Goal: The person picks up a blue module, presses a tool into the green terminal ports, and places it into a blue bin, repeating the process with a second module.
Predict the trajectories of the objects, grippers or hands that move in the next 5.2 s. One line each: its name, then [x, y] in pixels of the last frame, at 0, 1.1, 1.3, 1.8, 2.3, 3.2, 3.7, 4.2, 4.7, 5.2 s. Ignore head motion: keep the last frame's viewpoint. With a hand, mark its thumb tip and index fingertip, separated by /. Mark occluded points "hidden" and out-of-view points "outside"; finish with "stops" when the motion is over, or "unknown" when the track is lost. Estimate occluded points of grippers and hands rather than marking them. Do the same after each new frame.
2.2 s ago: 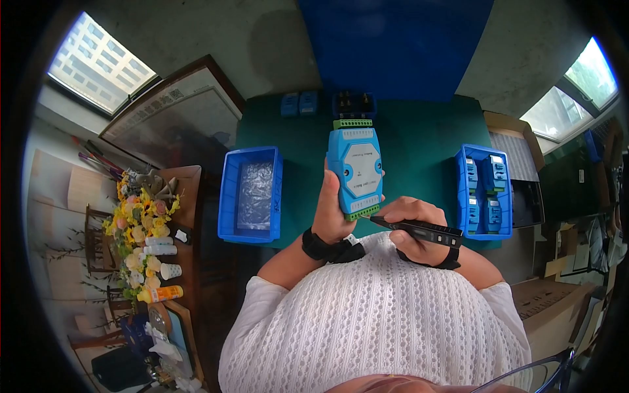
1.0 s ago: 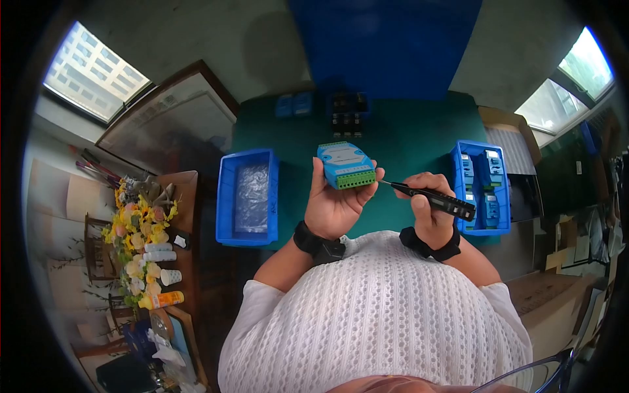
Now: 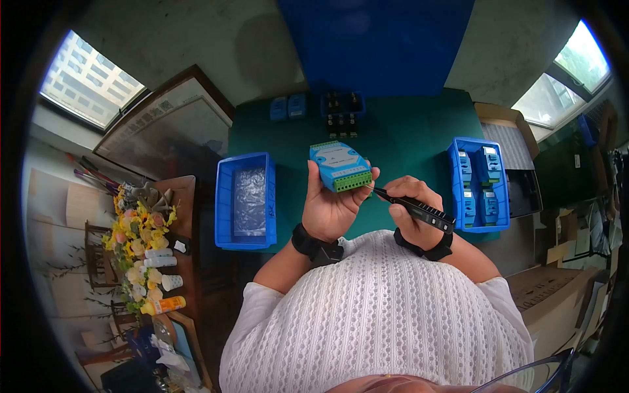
blue module with green terminals: [340, 165] [341, 168] [342, 168] [343, 169] [343, 170] [337, 173] [382, 206] [480, 155] [470, 156] [469, 156]
black test-pen screwdriver: [416, 207] [410, 211] [409, 213] [407, 215] [404, 219] [457, 195] [405, 210] [489, 172] [477, 162] [472, 165]
left hand: [306, 162]/[350, 152] [306, 165]/[351, 153] [307, 166]/[350, 153] [308, 167]/[349, 155] [309, 169]/[349, 156] [291, 173]/[354, 162] [375, 236]/[388, 180] [373, 202]/[371, 161] [354, 207]/[349, 179] [353, 206]/[348, 180]
right hand: [386, 209]/[390, 194] [380, 215]/[385, 199] [377, 216]/[383, 200] [376, 216]/[381, 200] [375, 222]/[378, 207] [453, 191]/[438, 185] [392, 233]/[396, 212] [470, 171]/[490, 163] [465, 168]/[479, 158] [464, 170]/[473, 160]

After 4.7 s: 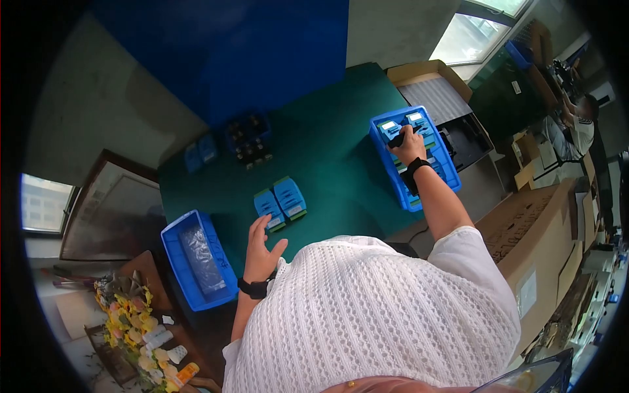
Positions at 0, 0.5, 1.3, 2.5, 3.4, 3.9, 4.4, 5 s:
blue module with green terminals: [290, 197] [290, 197] [290, 197] [288, 179] [238, 233] [256, 268] [264, 273] [267, 274]
black test-pen screwdriver: [402, 138] [398, 141] [309, 190] [293, 180] [359, 177] [358, 234] [357, 247] [347, 260]
left hand: [285, 242]/[270, 217] [284, 240]/[270, 217] [267, 233]/[249, 218] [274, 224]/[263, 211] [240, 247]/[240, 204] [274, 269]/[250, 249] [277, 272]/[258, 255] [277, 273]/[261, 257]
right hand: [391, 148]/[403, 132] [391, 150]/[398, 136] [306, 199]/[301, 184] [295, 201]/[289, 183] [359, 174]/[326, 164] [347, 236]/[334, 221] [328, 269]/[322, 262] [317, 279]/[315, 256]

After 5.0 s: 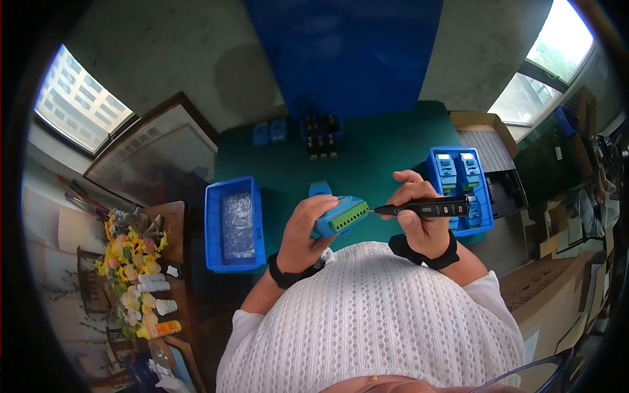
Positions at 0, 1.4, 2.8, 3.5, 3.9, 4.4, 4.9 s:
blue module with green terminals: [340, 217] [330, 218] [338, 232] stops
black test-pen screwdriver: [421, 207] [432, 187] [418, 213] [413, 213] [407, 216] [405, 220] [401, 222]
left hand: [337, 231]/[336, 204] [300, 209]/[350, 201] [323, 265]/[347, 215] stops
right hand: [395, 216]/[394, 203] [438, 188]/[418, 178] [397, 226]/[390, 213] [390, 226]/[386, 216] [382, 231]/[379, 217] [381, 233]/[378, 220] [376, 238]/[375, 223]

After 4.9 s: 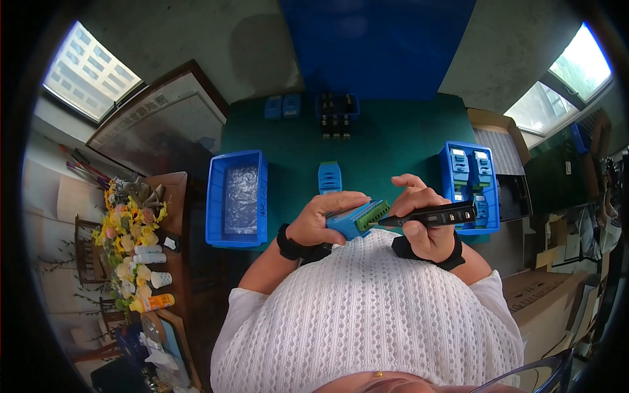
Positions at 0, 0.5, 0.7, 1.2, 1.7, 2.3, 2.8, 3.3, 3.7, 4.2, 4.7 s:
blue module with green terminals: [356, 219] [358, 217] [358, 216] [334, 186] [327, 180] [320, 180] [332, 200] [347, 210] [341, 188] [365, 197] [349, 199]
black test-pen screwdriver: [427, 216] [434, 209] [430, 211] [426, 188] [417, 202] [411, 209] [438, 186] [460, 193] [447, 182] [414, 177] [446, 184]
left hand: [341, 250]/[367, 201] [343, 246]/[367, 198] [343, 247]/[368, 198] [295, 168]/[351, 172] [288, 168]/[342, 164] [274, 177]/[335, 162] [283, 188]/[350, 172] [335, 251]/[353, 185] [346, 219]/[334, 161] [332, 176]/[366, 174] [307, 187]/[360, 187]
right hand: [399, 231]/[398, 213] [416, 220]/[407, 203] [408, 220]/[401, 205] [416, 188]/[403, 176] [406, 206]/[397, 194] [397, 218]/[391, 203] [431, 191]/[422, 171] [474, 200]/[445, 182] [439, 179]/[428, 170] [384, 186]/[399, 166] [455, 190]/[430, 168]

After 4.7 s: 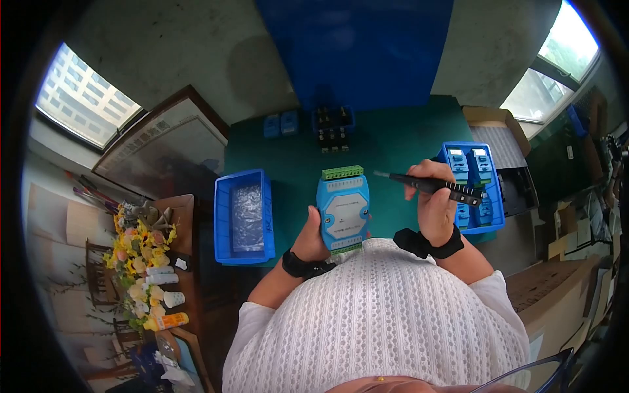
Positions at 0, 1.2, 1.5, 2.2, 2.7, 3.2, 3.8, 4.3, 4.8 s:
blue module with green terminals: [344, 210] [345, 213] [345, 213] [346, 212] [347, 213] [348, 214] [349, 215] [314, 180] [319, 184]
black test-pen screwdriver: [432, 187] [417, 189] [417, 191] [413, 194] [412, 198] [409, 200] [407, 203] [412, 202] [397, 219]
right hand: [441, 191]/[416, 172] [399, 191]/[395, 179] [397, 191]/[394, 180] [392, 195]/[391, 182] [393, 201]/[389, 185] [388, 204]/[386, 187] [386, 207]/[382, 189] [395, 208]/[389, 195] [373, 232]/[373, 213]

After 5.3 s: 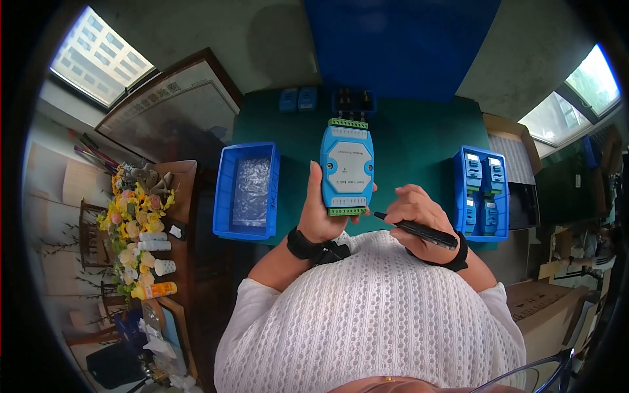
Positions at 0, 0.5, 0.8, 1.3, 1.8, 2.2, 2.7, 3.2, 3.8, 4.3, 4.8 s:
black test-pen screwdriver: [415, 229] [415, 227] [413, 229] [410, 231] [406, 231] [404, 231] [401, 235] [396, 238] [421, 206] [418, 210] [413, 212]
right hand: [386, 233]/[390, 219] [380, 235]/[389, 216] [378, 237]/[390, 217] [376, 237]/[383, 220] [373, 236]/[378, 220] [372, 238]/[378, 222] [369, 242]/[375, 225] [368, 241]/[370, 228] [391, 208]/[403, 194] [388, 206]/[395, 195] [384, 207]/[391, 197]

